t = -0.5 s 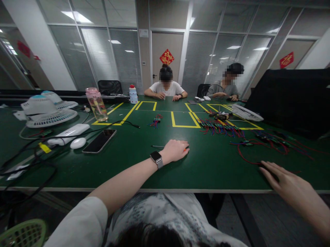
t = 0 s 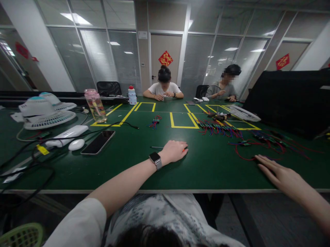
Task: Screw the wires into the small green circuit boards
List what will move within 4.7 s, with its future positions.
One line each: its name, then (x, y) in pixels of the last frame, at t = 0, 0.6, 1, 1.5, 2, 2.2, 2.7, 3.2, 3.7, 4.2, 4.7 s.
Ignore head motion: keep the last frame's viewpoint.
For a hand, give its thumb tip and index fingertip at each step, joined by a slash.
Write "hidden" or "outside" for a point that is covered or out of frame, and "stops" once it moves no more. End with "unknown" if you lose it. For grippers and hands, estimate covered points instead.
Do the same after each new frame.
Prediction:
small green circuit board with wires: (255, 158) (247, 149) (245, 148) (246, 148) (246, 146) stops
right hand: (259, 166)/(254, 156) (247, 154)/(247, 148) (246, 151)/(246, 147) (247, 152)/(247, 146) (253, 147)/(246, 146) (253, 147)/(246, 145) (254, 147)/(250, 145) (252, 147)/(250, 147) (251, 147)/(250, 146) (251, 147)/(248, 147) (252, 147)/(250, 145)

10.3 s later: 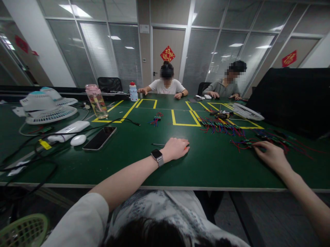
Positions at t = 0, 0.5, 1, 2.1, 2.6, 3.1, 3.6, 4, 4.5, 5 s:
small green circuit board with wires: (158, 115) (158, 115) (158, 115) (158, 115) (163, 128) (170, 149) stops
orange and black screwdriver: (163, 145) (163, 145) (163, 144) (167, 155) (198, 144) (171, 132) (172, 132) (177, 131) stops
left hand: (189, 148)/(188, 145) (189, 148)/(188, 145) (189, 147)/(188, 145) (189, 155)/(188, 155) (204, 144)/(201, 145) (171, 112)/(172, 116) (174, 115)/(175, 119) (182, 119)/(186, 120) (183, 119)/(188, 116) (182, 118)/(188, 116)
right hand: (254, 148)/(252, 146) (256, 148)/(252, 145) (207, 138)/(202, 135) (169, 124)/(163, 119) unknown

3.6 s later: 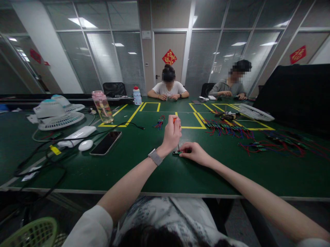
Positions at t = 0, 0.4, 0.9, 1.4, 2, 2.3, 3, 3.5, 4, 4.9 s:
small green circuit board with wires: (176, 152) (176, 153) (176, 154) (176, 153) (176, 154) (176, 154) (176, 154) (177, 155) (176, 155) (183, 155)
left hand: (179, 119)/(179, 122) (187, 123)/(192, 123) (189, 123)/(193, 120) (187, 122)/(193, 119) (188, 122)/(192, 122) (190, 124)/(191, 123) (192, 125)/(192, 123) (189, 122)/(193, 119) (187, 122)/(192, 119) (186, 123)/(188, 120)
right hand: (180, 155)/(178, 153) (179, 156)/(180, 154) (178, 156)/(180, 154) (179, 155)/(179, 153) (179, 154)/(179, 154) (178, 154)/(179, 154) (179, 155)/(179, 154) (179, 156)/(178, 154) (180, 156)/(179, 154) (196, 168)/(190, 169)

